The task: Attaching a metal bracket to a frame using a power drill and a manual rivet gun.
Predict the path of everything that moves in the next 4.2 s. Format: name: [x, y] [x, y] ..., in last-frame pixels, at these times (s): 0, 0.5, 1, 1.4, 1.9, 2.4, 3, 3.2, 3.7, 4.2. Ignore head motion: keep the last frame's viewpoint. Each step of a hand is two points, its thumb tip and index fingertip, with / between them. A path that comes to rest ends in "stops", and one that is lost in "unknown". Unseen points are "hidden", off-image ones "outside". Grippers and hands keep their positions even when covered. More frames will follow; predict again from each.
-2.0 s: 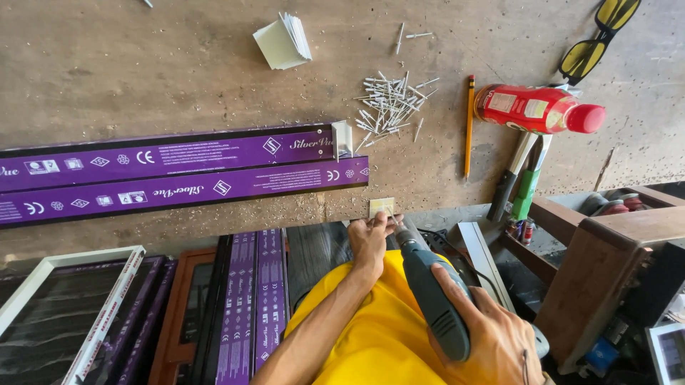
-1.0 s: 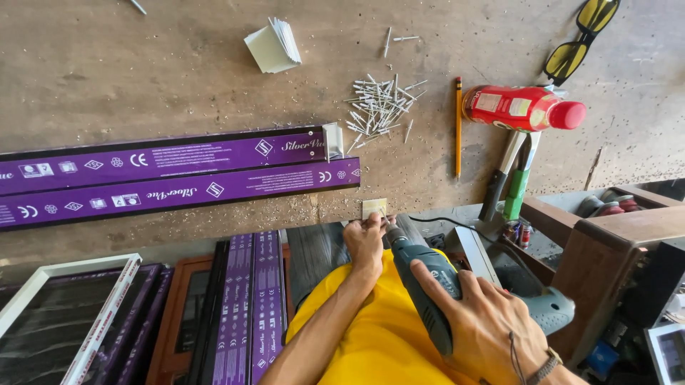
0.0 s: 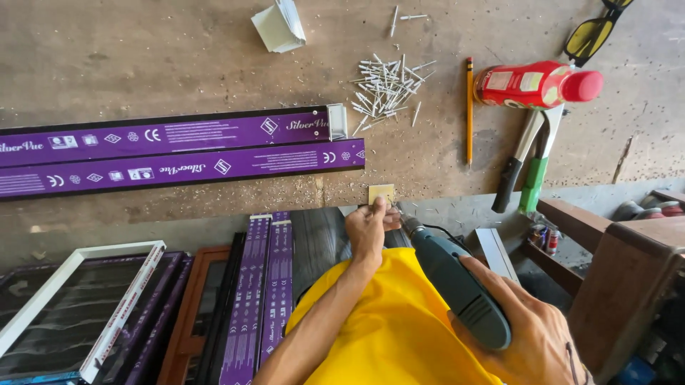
dark teal power drill: [455, 283] [428, 275] [422, 275] [412, 272] [410, 269] [406, 272] [395, 271] [390, 272] [396, 273] [580, 303]
left hand: [380, 198]/[391, 205] [377, 203]/[377, 203] [375, 203]/[376, 202] [382, 201]/[378, 202] [381, 200]/[379, 203] [380, 199]/[382, 208] [384, 200]/[381, 219] [384, 198]/[379, 219] [383, 199]/[382, 214] [383, 200]/[384, 205]
right hand: [449, 320]/[463, 255] [431, 310]/[435, 248] [425, 312]/[430, 247] [414, 307]/[418, 238] [413, 304]/[414, 235] [410, 316]/[410, 238] [397, 303]/[380, 240] [399, 299]/[377, 243] [412, 301]/[383, 246] [575, 318]/[589, 252]

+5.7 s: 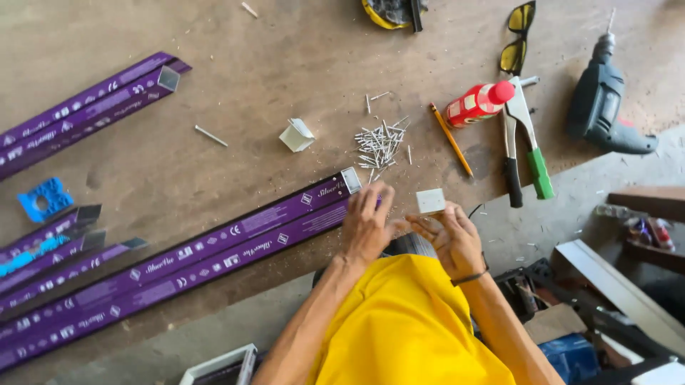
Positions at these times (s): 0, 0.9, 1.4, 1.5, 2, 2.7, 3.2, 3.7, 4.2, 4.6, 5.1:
small metal angle bracket: [430, 201] [407, 211] [411, 214] [411, 216] [408, 212] [418, 197] hidden hidden hidden hidden hidden
long purple-wrapped aluminium frame profile: [198, 273] [239, 274] [243, 275] [241, 276] [240, 275] [248, 254] [252, 250] [262, 250] [269, 250] stops
silver blind rivet: hidden hidden hidden hidden [426, 169] [417, 209] [413, 208] [418, 203] [426, 195] [428, 194] [435, 194]
left hand: [404, 222]/[392, 191] [400, 236]/[407, 197] [398, 232]/[416, 209] [398, 233]/[414, 211] [393, 229]/[413, 209] [402, 208]/[421, 189] [406, 206]/[424, 188] [409, 200]/[427, 184] [416, 198]/[434, 182] stops
right hand: [445, 205]/[436, 201] [412, 212]/[399, 201] [409, 222]/[393, 201] [410, 220]/[392, 200] [417, 166]/[416, 162] [424, 219]/[422, 209] [412, 215]/[416, 213] [417, 211]/[418, 210] [427, 201]/[423, 202] [430, 196]/[426, 199] [441, 196]/[437, 194]

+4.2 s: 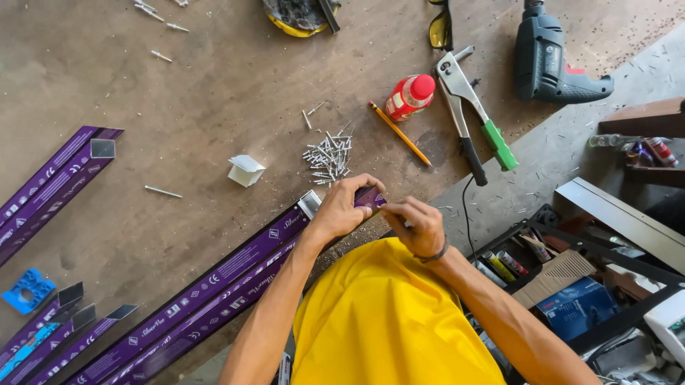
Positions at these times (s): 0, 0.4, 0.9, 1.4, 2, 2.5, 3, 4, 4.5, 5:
long purple-wrapped aluminium frame profile: [232, 307] [236, 307] [238, 307] [238, 309] [244, 302] [247, 301] [247, 299] [240, 306] [241, 308] [237, 312]
silver blind rivet: [380, 207] [379, 208] [385, 208] [389, 212] [393, 204] [394, 206] [390, 204] [390, 213] stops
left hand: [371, 212]/[385, 192] [373, 211]/[388, 190] [375, 213]/[389, 192] [379, 213]/[396, 189] [386, 204]/[403, 180] [390, 203]/[404, 188] [387, 203]/[398, 187] [385, 213]/[393, 195] [385, 212]/[397, 198] [381, 207]/[395, 195]
right hand: [383, 213]/[379, 215] [382, 210]/[379, 213] [392, 208]/[387, 208] [387, 217]/[389, 222] [392, 205]/[393, 210] [393, 210]/[397, 216] [391, 210]/[392, 214] [396, 209]/[396, 201] [391, 218]/[394, 207] [389, 219]/[387, 217]

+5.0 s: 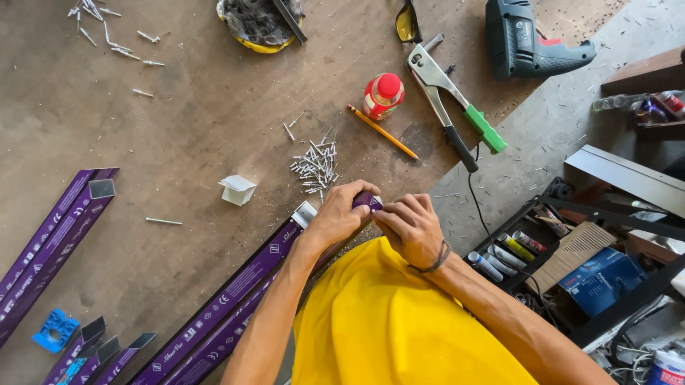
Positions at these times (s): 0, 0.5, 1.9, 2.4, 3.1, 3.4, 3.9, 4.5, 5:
long purple-wrapped aluminium frame profile: [238, 330] [237, 325] [250, 309] [245, 316] [262, 307] [260, 309] [261, 312] [263, 310] [265, 307]
hand rivet gun with green and black handles: [448, 102] [448, 102] [448, 102] [459, 90] [459, 256] [457, 254] [452, 254] [434, 256] [430, 246]
silver blind rivet: [372, 213] [377, 212] [382, 213] [389, 213] [400, 212] [398, 212] [398, 212] hidden hidden
left hand: [368, 208]/[380, 194] [368, 207]/[381, 194] [367, 213]/[373, 199] [365, 215]/[375, 198] [383, 206]/[396, 186] [382, 207]/[396, 187] [383, 207]/[398, 187] [394, 209]/[408, 194] [393, 208]/[405, 199]
right hand: [374, 219]/[373, 218] [382, 214]/[380, 209] [398, 199]/[395, 197] [454, 120]/[463, 111] [474, 289]/[448, 275] [476, 288]/[450, 274] [471, 285]/[460, 289] [457, 284]/[442, 239] [434, 261]/[441, 246]

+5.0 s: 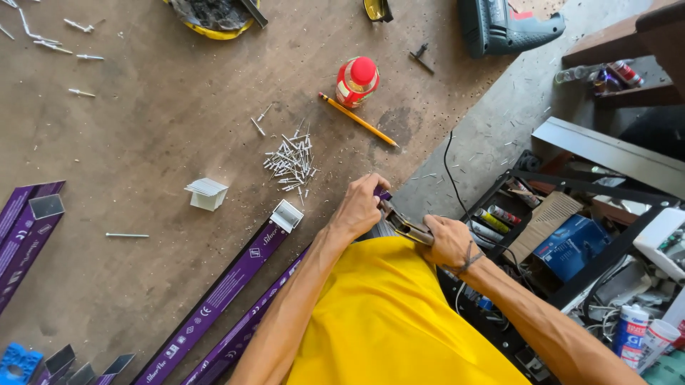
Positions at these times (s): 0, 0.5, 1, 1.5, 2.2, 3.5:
left hand: [378, 200]/[390, 190] [376, 201]/[387, 190] [378, 201]/[389, 190] [375, 199]/[386, 188] [374, 196]/[384, 180] [365, 183]/[366, 183]
right hand: [422, 248]/[429, 233] [437, 253]/[431, 225] [418, 248]/[427, 234] [433, 261]/[428, 229] [414, 245]/[426, 240] [455, 256]/[432, 233]

